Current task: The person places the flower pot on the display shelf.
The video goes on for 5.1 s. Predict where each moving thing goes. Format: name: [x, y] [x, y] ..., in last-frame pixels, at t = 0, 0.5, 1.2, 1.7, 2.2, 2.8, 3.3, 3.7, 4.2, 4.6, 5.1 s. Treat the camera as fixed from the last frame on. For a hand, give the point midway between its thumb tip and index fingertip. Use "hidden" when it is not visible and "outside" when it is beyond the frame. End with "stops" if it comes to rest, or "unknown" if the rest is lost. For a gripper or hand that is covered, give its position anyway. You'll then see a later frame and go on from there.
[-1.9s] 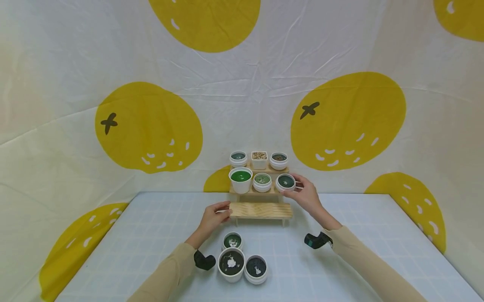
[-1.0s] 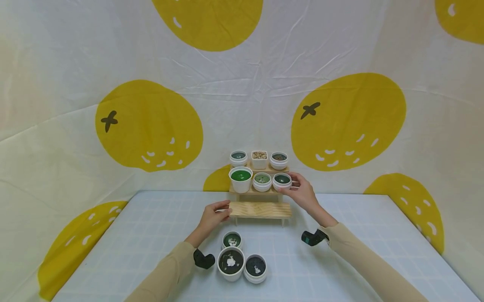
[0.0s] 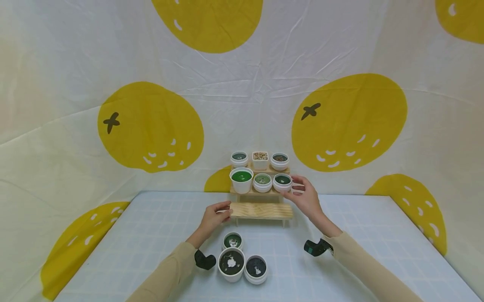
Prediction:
small white pot with dark gray filling: [256, 269] [256, 269] [256, 269] [256, 269] [256, 269] [256, 269] [256, 270] [256, 270] [257, 269] [259, 260] [259, 238]
right hand: [287, 185] [281, 195] [268, 222] [265, 242] [260, 258] [257, 270] [255, 272] [255, 272] [256, 271] [257, 263] [257, 241]

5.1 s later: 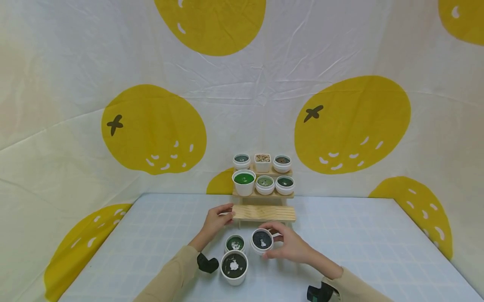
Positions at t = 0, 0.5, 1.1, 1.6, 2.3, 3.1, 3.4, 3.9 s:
small white pot with dark gray filling: [262, 241] [255, 224] [250, 212] [247, 210] [245, 209] stops
right hand: [260, 243] [253, 226] [247, 214] [245, 212] [245, 210] stops

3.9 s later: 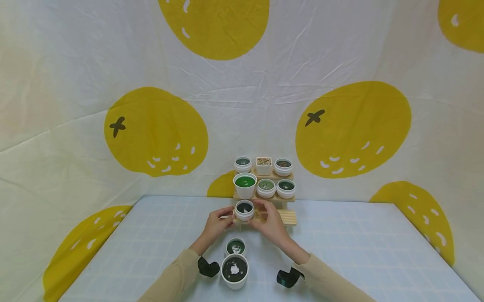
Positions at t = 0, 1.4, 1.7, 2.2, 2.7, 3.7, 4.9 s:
large white pot with black filling: [234, 271] [234, 271] [234, 271] [234, 271] [234, 271] [234, 272] [252, 262]
right hand: [250, 213] [244, 254] [242, 262] [237, 270] [234, 271] [232, 275] [250, 263]

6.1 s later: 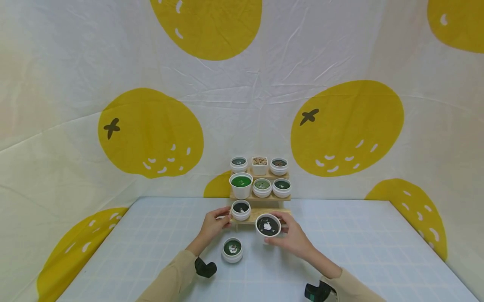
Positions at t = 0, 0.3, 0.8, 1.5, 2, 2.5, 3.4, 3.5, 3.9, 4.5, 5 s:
large white pot with black filling: [268, 227] [268, 221] [266, 214] [263, 210] stops
right hand: [266, 228] [266, 221] [265, 212] [264, 210] [265, 210] [267, 210] [267, 226] [266, 228] [256, 234] [242, 243] [235, 247]

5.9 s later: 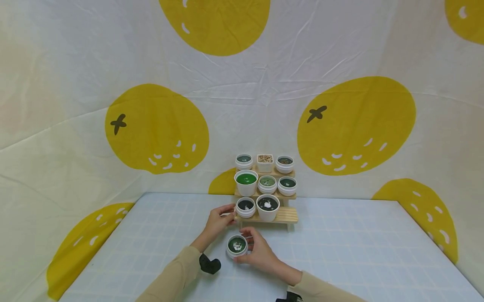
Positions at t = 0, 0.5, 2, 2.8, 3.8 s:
small white pot with green and white filling: [237, 247] [237, 247] [262, 240] [292, 235] hidden
right hand: [235, 248] [235, 250] [259, 244] [289, 237] unknown

